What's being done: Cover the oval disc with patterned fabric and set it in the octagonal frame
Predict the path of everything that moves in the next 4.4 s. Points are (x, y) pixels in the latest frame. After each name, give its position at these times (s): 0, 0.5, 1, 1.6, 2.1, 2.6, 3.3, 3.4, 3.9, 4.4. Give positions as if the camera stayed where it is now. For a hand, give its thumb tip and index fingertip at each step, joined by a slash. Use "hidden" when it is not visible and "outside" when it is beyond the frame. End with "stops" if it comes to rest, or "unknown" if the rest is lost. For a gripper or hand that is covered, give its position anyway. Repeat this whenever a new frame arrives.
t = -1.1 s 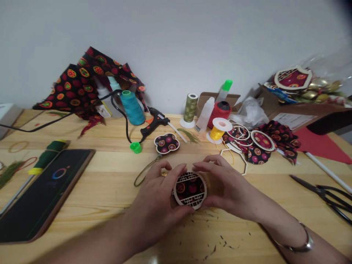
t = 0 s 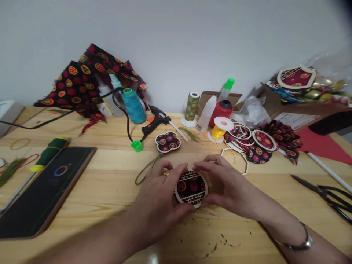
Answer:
left hand: (190, 201)/(189, 167) (188, 202)/(187, 168) (189, 200)/(187, 165) (186, 199)/(184, 165) (182, 197)/(184, 165) (183, 198)/(184, 166) (184, 196)/(185, 166) (183, 196)/(185, 166) (181, 195)/(180, 178) (183, 197)/(176, 182)

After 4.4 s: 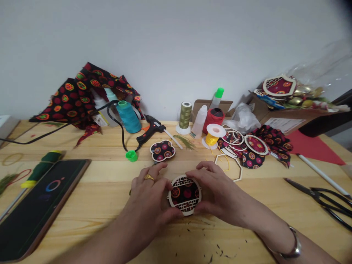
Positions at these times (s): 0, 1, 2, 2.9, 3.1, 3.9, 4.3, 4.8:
left hand: (178, 207)/(171, 192) (172, 187)/(173, 182) (168, 181)/(173, 171) (181, 190)/(192, 183) (182, 193)/(194, 186) (182, 197)/(192, 189) (180, 188)/(184, 186) (179, 183)/(185, 182)
right hand: (194, 209)/(186, 177) (194, 221)/(186, 173) (189, 220)/(188, 162) (195, 191)/(197, 188) (196, 188)/(199, 190) (197, 187)/(198, 193) (200, 179)/(196, 186) (197, 184)/(200, 191)

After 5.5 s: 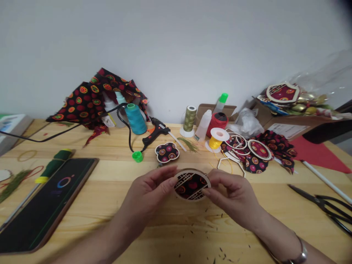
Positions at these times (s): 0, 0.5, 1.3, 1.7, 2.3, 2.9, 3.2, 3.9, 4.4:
round wooden disc with fabric and lattice face: (192, 185) (189, 183) (188, 188) (188, 185) (197, 199) (197, 198) (198, 202) (196, 205) (196, 205)
left hand: (179, 173)/(180, 169) (179, 175)/(178, 172) (179, 177)/(174, 167) (179, 177)/(172, 161) (182, 196)/(186, 174) (186, 200)/(189, 180) (187, 195)/(196, 186) (182, 197)/(188, 186) (183, 203)/(185, 191)
right hand: (204, 187)/(205, 192) (209, 198)/(200, 190) (216, 204)/(199, 195) (221, 187)/(207, 170) (205, 186)/(208, 189) (207, 184)/(209, 189) (205, 183)/(207, 189) (200, 186)/(196, 185) (214, 191)/(204, 193)

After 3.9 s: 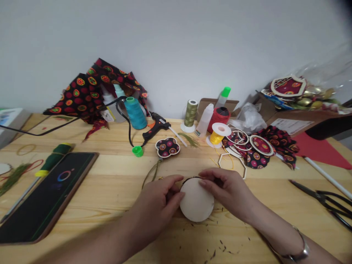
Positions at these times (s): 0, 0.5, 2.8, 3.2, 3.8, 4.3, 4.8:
thin octagonal wooden frame: (232, 166) (232, 166) (232, 166) (232, 166) (232, 166) (232, 166) (195, 184)
left hand: (182, 192)/(188, 180) (184, 197)/(185, 186) (182, 209)/(194, 192) (185, 180)/(192, 173) (183, 181)/(190, 176) (182, 179)/(188, 173) (184, 163)/(189, 175)
right hand: (200, 180)/(197, 180) (215, 186)/(205, 188) outside/(179, 263) (189, 232)/(198, 232) (246, 151)/(243, 157) (237, 175)/(237, 182) (205, 202)/(208, 212)

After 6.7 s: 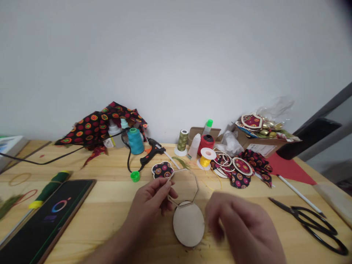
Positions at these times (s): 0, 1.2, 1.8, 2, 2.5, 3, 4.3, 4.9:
thin octagonal wooden frame: (183, 188) (188, 194) (189, 194) (190, 192) (189, 192) (187, 185) (189, 183) (189, 193)
left hand: (177, 181)/(175, 186) (178, 184)/(176, 192) (179, 186)/(176, 194) (179, 185)/(178, 190) (180, 186)/(176, 193) (178, 183)/(176, 190) (171, 185)/(177, 175) (175, 192)/(180, 189)

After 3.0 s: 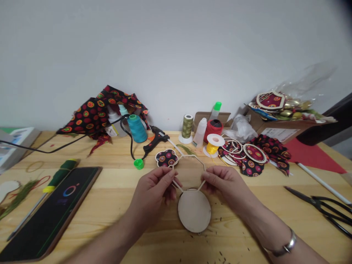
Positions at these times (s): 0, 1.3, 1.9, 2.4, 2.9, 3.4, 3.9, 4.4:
thin octagonal wooden frame: (189, 174) (191, 171) (194, 182) (191, 236) (186, 250) (191, 258) (191, 255) (191, 248)
black hot glue gun with orange trigger: (157, 137) (157, 137) (157, 137) (152, 137) (153, 136) (157, 131) (160, 125) (173, 87)
left hand: (180, 171)/(178, 178) (172, 173)/(179, 163) (176, 180)/(182, 178) (180, 231)/(185, 233) (172, 248)/(184, 244) (172, 255)/(184, 247) (173, 250)/(184, 237) (181, 232)/(187, 228)
right hand: (199, 174)/(203, 184) (203, 169)/(205, 179) (205, 155)/(202, 173) (153, 143)/(157, 144) (152, 141)/(157, 139) unknown

